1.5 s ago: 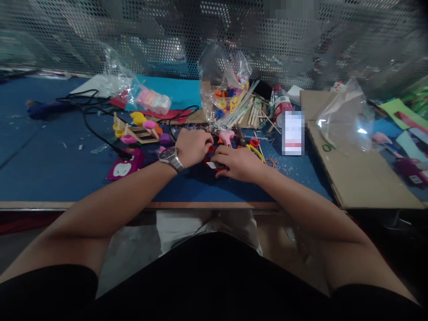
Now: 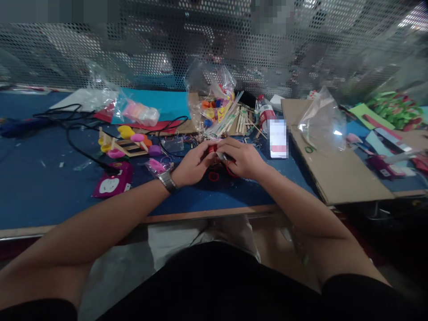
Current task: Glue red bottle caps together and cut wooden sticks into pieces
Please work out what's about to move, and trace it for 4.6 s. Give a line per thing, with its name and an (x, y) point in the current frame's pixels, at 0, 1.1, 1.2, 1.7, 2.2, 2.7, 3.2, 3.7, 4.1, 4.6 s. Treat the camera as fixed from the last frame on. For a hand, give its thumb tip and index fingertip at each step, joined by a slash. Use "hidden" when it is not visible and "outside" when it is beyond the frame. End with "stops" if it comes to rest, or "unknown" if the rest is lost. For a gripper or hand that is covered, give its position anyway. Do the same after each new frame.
red bottle cap: (212, 149) (212, 155) (211, 157) (212, 161) (213, 162) (209, 163) (207, 163) (206, 161) (206, 158) (206, 157)
black utility knife: (227, 158) (222, 160) (222, 161) hidden hidden hidden hidden hidden (218, 162) (218, 164)
left hand: (217, 153)/(220, 145) (215, 159)/(220, 156) (220, 161)/(219, 158) (223, 167)/(215, 165) (222, 163)/(215, 164) (224, 166)/(213, 161) (225, 167)/(212, 166) (217, 162)/(212, 166) (216, 157)/(211, 161) (218, 155)/(214, 158)
right hand: (220, 158)/(213, 156) (211, 161)/(219, 161) (212, 163)/(219, 161) (214, 166)/(218, 164) (214, 166)/(217, 163) (215, 168)/(215, 164) (216, 170)/(216, 169) (210, 169)/(215, 165) stops

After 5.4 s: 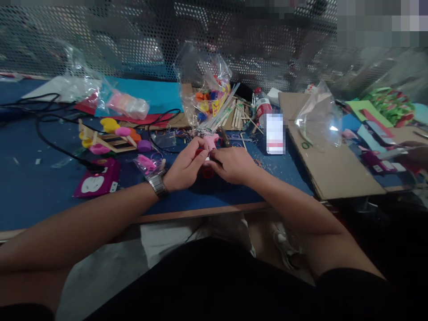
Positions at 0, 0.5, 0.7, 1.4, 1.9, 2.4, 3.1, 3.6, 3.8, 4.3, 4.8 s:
red bottle cap: (200, 153) (203, 157) (204, 152) (202, 153) (206, 150) (209, 158) (213, 165) (210, 165) (211, 160) (200, 145) (201, 148)
black utility knife: (213, 160) (214, 165) (214, 158) (222, 154) (226, 151) (227, 157) (227, 153) (228, 152) (229, 150) (222, 150) (219, 153)
left hand: (210, 150)/(207, 154) (211, 157)/(209, 160) (209, 149)/(206, 151) (206, 157)/(206, 150) (213, 151)/(210, 156) (209, 155)/(209, 167) (215, 158)/(209, 175) (216, 157)/(208, 177) (213, 152)/(211, 169) (204, 148)/(209, 139) (204, 152)/(206, 141)
right hand: (202, 162)/(211, 159) (200, 169)/(212, 167) (203, 160)/(212, 158) (210, 158)/(207, 151) (212, 153)/(215, 156) (212, 163)/(215, 165) (211, 167)/(216, 168) (210, 167)/(212, 166) (211, 160)/(212, 162) (214, 152)/(215, 153) (211, 155)/(212, 156)

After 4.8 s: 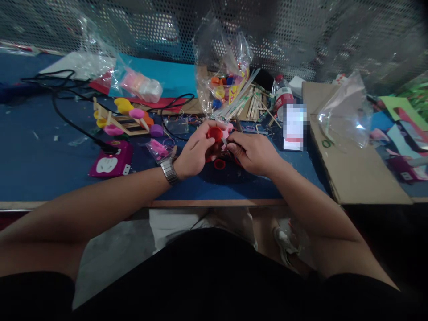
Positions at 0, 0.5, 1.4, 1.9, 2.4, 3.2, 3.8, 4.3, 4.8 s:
left hand: (218, 141)/(221, 130) (229, 147)/(226, 135) (219, 152)/(227, 138) (227, 156)/(229, 136) (220, 159)/(229, 134) (224, 162)/(227, 137) (236, 154)/(224, 140) (233, 150)/(223, 139) (231, 133)/(221, 136)

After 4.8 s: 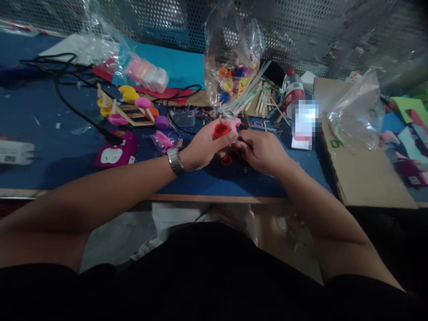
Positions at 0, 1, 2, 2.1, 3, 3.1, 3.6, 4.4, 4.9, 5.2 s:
red bottle cap: (222, 132) (225, 134) (228, 139) (228, 139) (226, 137) (225, 136) (227, 138) (227, 138) (228, 138) (226, 128)
left hand: (243, 128)/(230, 131) (231, 127)/(229, 133) (249, 153)/(235, 142) (249, 154)/(235, 141) (252, 150)/(235, 139) (252, 151)/(235, 139) (250, 152)/(235, 142) (244, 149)/(234, 140) (246, 152)/(235, 139) (231, 123)/(231, 127)
right hand: (233, 142)/(237, 148) (233, 145)/(239, 150) (239, 151)/(240, 148) (239, 150)/(240, 147) (238, 149)/(241, 148) (238, 150)/(241, 148) (237, 150)/(241, 148) (237, 149)/(240, 147) (238, 150)/(239, 147) (241, 138)/(238, 143)

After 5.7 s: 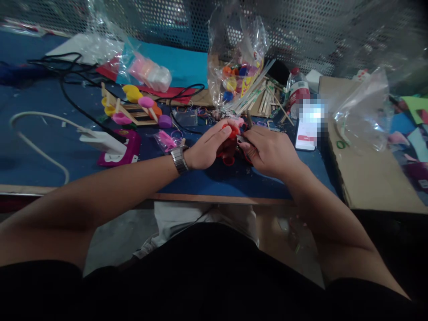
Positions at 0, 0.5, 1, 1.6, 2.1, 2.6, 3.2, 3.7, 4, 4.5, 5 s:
red bottle cap: (231, 132) (231, 131) (230, 130) (228, 131) (229, 137) (229, 137) (230, 136) (229, 141) (231, 144) (233, 138) (229, 141)
black utility knife: (243, 140) (244, 140) (243, 140) (245, 137) (242, 141) (242, 141) (242, 135) (246, 143) (245, 151) (247, 150) (243, 152)
left hand: (236, 125)/(235, 133) (233, 130)/(240, 133) (237, 135)/(240, 131) (237, 137)/(235, 124) (240, 147)/(234, 134) (244, 150)/(237, 132) (243, 146)/(239, 132) (244, 148)/(238, 143) (242, 160)/(239, 148) (241, 149)/(244, 139) (240, 155)/(238, 144)
right hand: (238, 142)/(241, 143) (238, 144)/(241, 145) (238, 145)/(239, 143) (245, 141)/(242, 147) (242, 143)/(251, 157) (240, 141)/(249, 154) (241, 138)/(244, 146) (243, 149)/(243, 150) (241, 157)/(245, 158) (239, 153)/(245, 154) (237, 156)/(242, 154)

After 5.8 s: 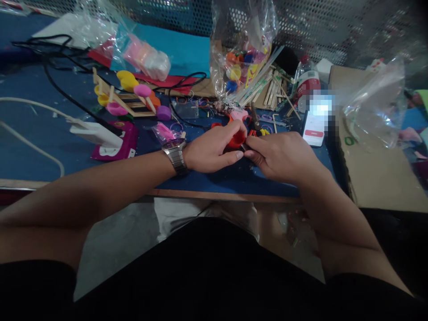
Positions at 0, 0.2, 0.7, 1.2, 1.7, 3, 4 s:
red bottle cap: (237, 138) (237, 141) (240, 143) (241, 144) (237, 126) (231, 128) (233, 133)
black utility knife: (247, 147) (247, 149) (248, 150) (248, 151) (255, 139) (246, 138) (245, 143)
left hand: (247, 158)/(244, 142) (248, 155)/(244, 145) (248, 157)/(244, 147) (250, 155)/(245, 145) (250, 137)/(248, 127) (254, 145)/(245, 128) (256, 150)/(244, 135)
right hand: (242, 152)/(248, 150) (243, 153)/(249, 150) (245, 154)/(251, 151) (245, 154)/(251, 152) (248, 144)/(248, 139) (247, 145)/(240, 136) (250, 148)/(243, 141)

